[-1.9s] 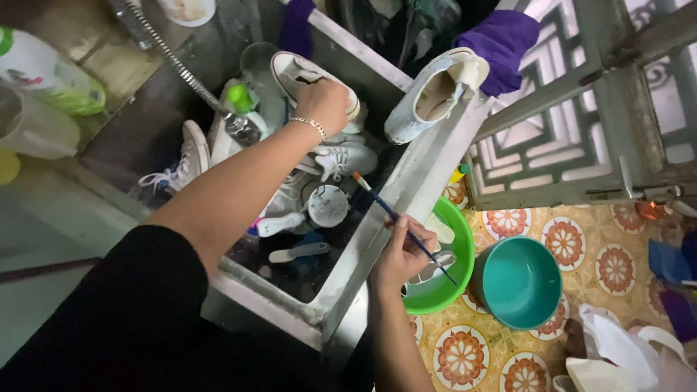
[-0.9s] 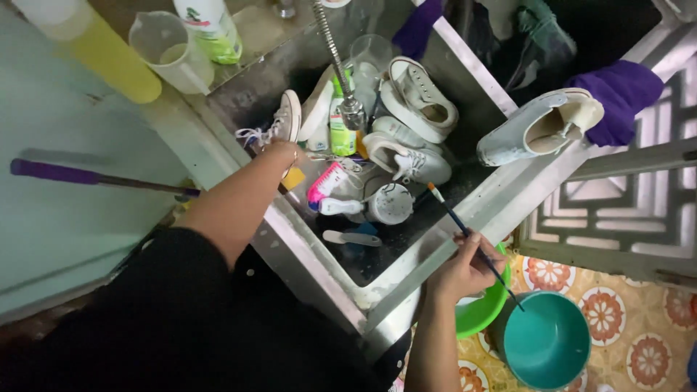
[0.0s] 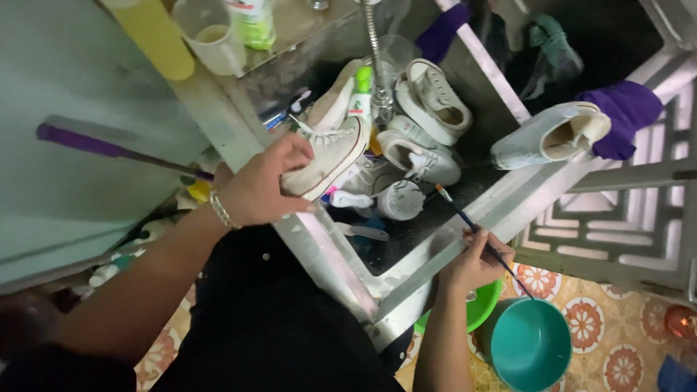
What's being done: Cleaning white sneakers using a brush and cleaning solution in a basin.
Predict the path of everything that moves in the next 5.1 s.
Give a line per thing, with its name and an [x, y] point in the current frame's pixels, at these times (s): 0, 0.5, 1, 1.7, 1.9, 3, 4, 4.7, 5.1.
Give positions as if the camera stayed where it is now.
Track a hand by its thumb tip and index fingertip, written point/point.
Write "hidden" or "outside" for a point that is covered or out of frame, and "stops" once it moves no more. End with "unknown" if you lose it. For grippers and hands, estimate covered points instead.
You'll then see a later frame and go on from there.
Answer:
blue-handled paintbrush: [482, 240] [432, 236] [357, 219] [351, 227] [345, 232] [358, 234] [394, 218] [368, 243] [373, 242]
white low-top sneaker with red stripe: [325, 156] [270, 172] [273, 182] [284, 189] [285, 186] [302, 184] [322, 188] [311, 190] [313, 189]
white shoelace: [320, 134] [260, 156] [251, 172] [262, 175] [261, 173] [279, 172] [299, 169] [276, 180] [272, 178]
left hand: [320, 210]/[312, 157] [278, 234]/[280, 201] [316, 243]/[279, 204] [291, 222]/[284, 189] [297, 221]/[280, 188] [307, 226]/[293, 186] [270, 187]/[268, 185] [285, 203]/[291, 189] [282, 219]/[290, 195]
right hand: [487, 229]/[488, 237] [426, 217]/[432, 209] [338, 209]/[360, 176] [327, 212]/[370, 177] [319, 216]/[369, 178] [338, 219]/[382, 181] [379, 204]/[380, 187] [351, 225]/[374, 197] [354, 222]/[378, 191]

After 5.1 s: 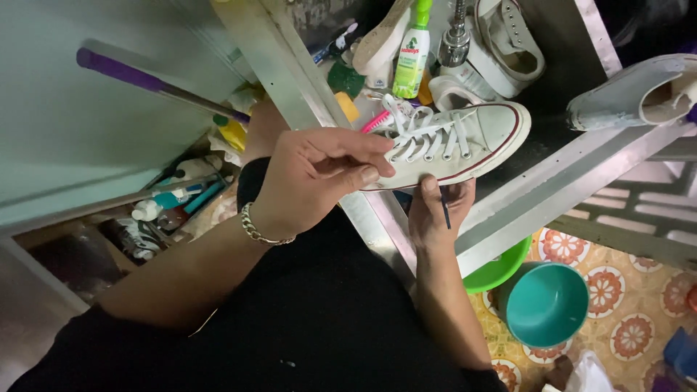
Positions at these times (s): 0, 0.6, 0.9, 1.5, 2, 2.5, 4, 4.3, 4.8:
blue-handled paintbrush: [444, 205] [416, 212] [443, 199] [475, 122] [490, 137] [419, 146] [443, 156] [426, 159] [430, 192]
white low-top sneaker with red stripe: [441, 147] [414, 154] [403, 144] [384, 149] [336, 111] [361, 101] [389, 123] [390, 126] [378, 92]
white shoelace: [423, 133] [390, 148] [383, 143] [387, 144] [385, 125] [382, 126] [399, 154] [403, 150] [387, 130]
left hand: [370, 177]/[383, 150] [364, 156]/[367, 161] [380, 142]/[378, 156] [375, 160]/[371, 166] [327, 131]/[316, 122] [354, 172]/[355, 142] [375, 162]/[385, 165] [371, 168]/[385, 169] [351, 118]/[344, 122]
right hand: [427, 182]/[454, 149] [393, 185]/[422, 162] [411, 166]/[449, 143] [410, 142]/[415, 139] [458, 124]/[461, 128] [363, 138]/[375, 119] [393, 161]/[395, 162] [375, 170]/[394, 176] [430, 191]/[407, 188]

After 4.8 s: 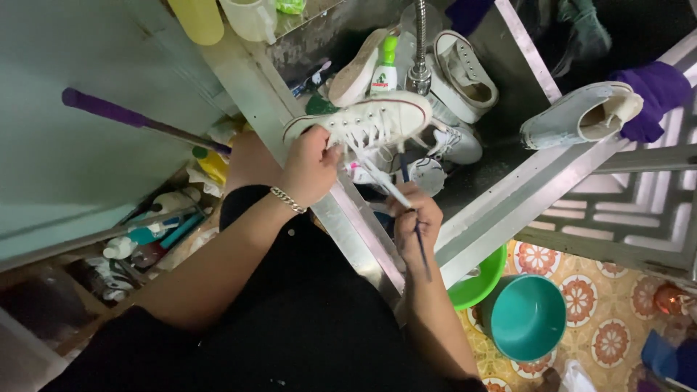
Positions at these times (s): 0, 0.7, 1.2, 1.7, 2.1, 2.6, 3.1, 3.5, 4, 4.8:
blue-handled paintbrush: [413, 212] [473, 222] [404, 191] [393, 189] [437, 184] [415, 208] [413, 169] [412, 169] [407, 207] [417, 197]
white low-top sneaker with red stripe: [359, 124] [349, 132] [368, 120] [364, 119] [358, 118] [312, 90] [366, 134] [365, 133] [359, 127] [288, 101]
white shoelace: [370, 158] [410, 174] [379, 148] [381, 151] [396, 153] [329, 120] [386, 147] [367, 157] [377, 158] [380, 184]
left hand: [336, 148]/[330, 152] [335, 158]/[332, 159] [363, 152]/[348, 155] [346, 152]/[343, 152] [335, 149]/[336, 155] [309, 127]/[295, 130] [351, 174]/[353, 145] [342, 160]/[341, 130] [347, 155]/[342, 144] [297, 126]/[283, 116]
right hand: [412, 211]/[392, 209] [477, 200]/[452, 207] [380, 163]/[399, 146] [373, 161]/[381, 181] [431, 155]/[425, 189] [376, 189]/[390, 179] [371, 149]/[379, 142] [347, 187]/[375, 179] [376, 191]/[386, 195] [417, 179]/[408, 183]

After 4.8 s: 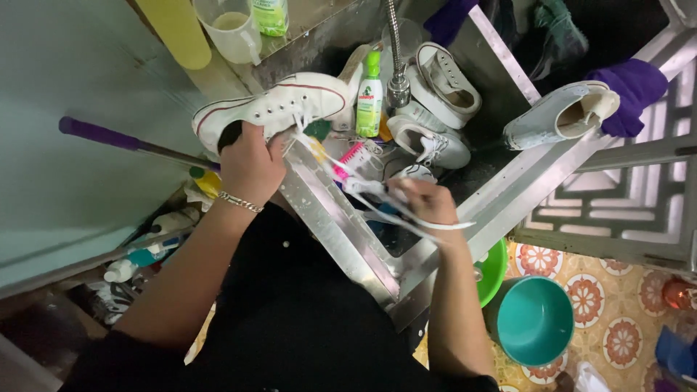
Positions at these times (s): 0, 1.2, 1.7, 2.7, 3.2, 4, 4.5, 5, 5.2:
blue-handled paintbrush: [401, 197] [423, 161] [420, 183] [372, 189] [643, 183] [491, 171] [491, 166] [518, 199] [459, 224]
white low-top sneaker with red stripe: [270, 112] [298, 122] [261, 110] [290, 140] [261, 126] [252, 115] [242, 117] stops
white shoelace: [365, 187] [356, 158] [362, 145] [340, 154] [514, 196] [463, 201] [435, 188] [419, 182] [390, 162]
left hand: [280, 135]/[265, 127] [301, 142]/[289, 153] [272, 135]/[256, 136] [299, 163]/[273, 152] [253, 149]/[230, 119] [251, 113]/[218, 93] [363, 182]/[364, 194] [377, 192]/[376, 174] [336, 142]/[351, 151]
right hand: [399, 180]/[392, 185] [396, 149]/[389, 171] [406, 154]/[411, 181] [359, 167]/[356, 171] outside/[685, 242] [450, 212]/[436, 196] [448, 160]/[445, 161] [491, 164]/[493, 169] [449, 185]/[450, 190]

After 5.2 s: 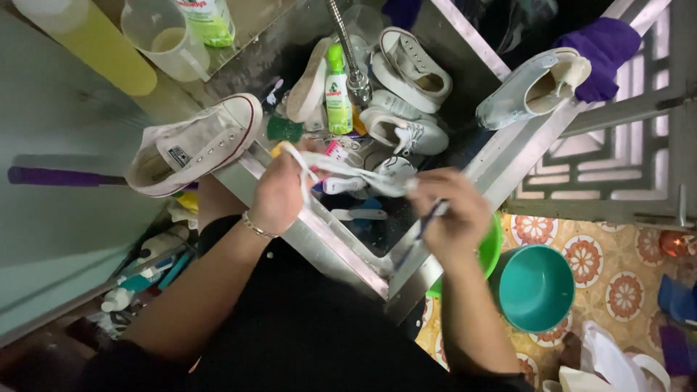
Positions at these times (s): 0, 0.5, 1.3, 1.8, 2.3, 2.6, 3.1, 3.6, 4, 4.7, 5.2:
blue-handled paintbrush: [425, 226] [351, 200] [452, 198] [468, 223] [449, 219] [441, 213] [455, 219] [369, 163] [381, 135] outside [339, 125]
white shoelace: [348, 171] [326, 193] [292, 179] [313, 48] hidden hidden hidden hidden hidden hidden hidden
left hand: [292, 156]/[309, 163] [325, 174]/[322, 140] [265, 143]/[291, 189] [323, 29]/[316, 3] outside outside [204, 90]/[208, 78] [190, 179]/[148, 164] [197, 166]/[176, 170] [211, 158]/[189, 139] [212, 158]/[190, 138]
right hand: [410, 189]/[412, 193] [328, 207]/[331, 203] [469, 215]/[431, 204] [457, 199]/[449, 204] [447, 203]/[440, 208] [447, 201]/[437, 210] [439, 201]/[441, 204] [385, 134]/[374, 152] [355, 89]/[365, 82] outside [307, 83]/[310, 87]

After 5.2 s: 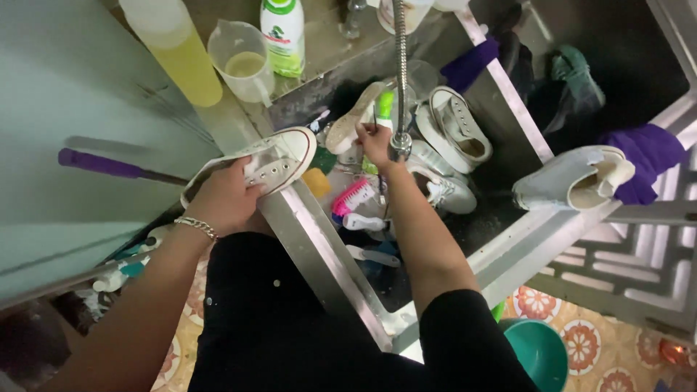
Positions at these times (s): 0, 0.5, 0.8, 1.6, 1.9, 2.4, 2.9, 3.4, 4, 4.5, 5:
blue-handled paintbrush: [379, 169] [388, 223] [391, 227] [402, 205] [407, 198] [400, 214] [404, 206] [388, 223] [384, 246] [384, 264] [477, 240]
white low-top sneaker with red stripe: [253, 168] [354, 175] [384, 171] [381, 166] [405, 150] [405, 155] [408, 159] [414, 165] [412, 181] [405, 205] [340, 205]
metal tap handle: [354, 17] [354, 17] [354, 17] [354, 17] [354, 17] [354, 17] [354, 17] [343, 24] hidden hidden [330, 39]
left hand: [263, 188]/[244, 161] [358, 187]/[352, 171] [381, 167]/[366, 170] [380, 156]/[378, 142] [394, 170]/[379, 171] [372, 164]/[372, 167] [368, 81]/[367, 70] [353, 50]/[349, 31] [365, 193]/[380, 165] [395, 248]/[386, 225] [287, 237]/[307, 239]
right hand: [358, 123]/[360, 126] [404, 157]/[373, 177] [406, 163]/[400, 174] [389, 159]/[397, 154] [407, 149]/[410, 158] [403, 155]/[406, 165] [406, 159]/[394, 171] [421, 163]/[402, 173] [428, 174]/[411, 187] [430, 198]/[404, 212] [527, 236]/[488, 229]

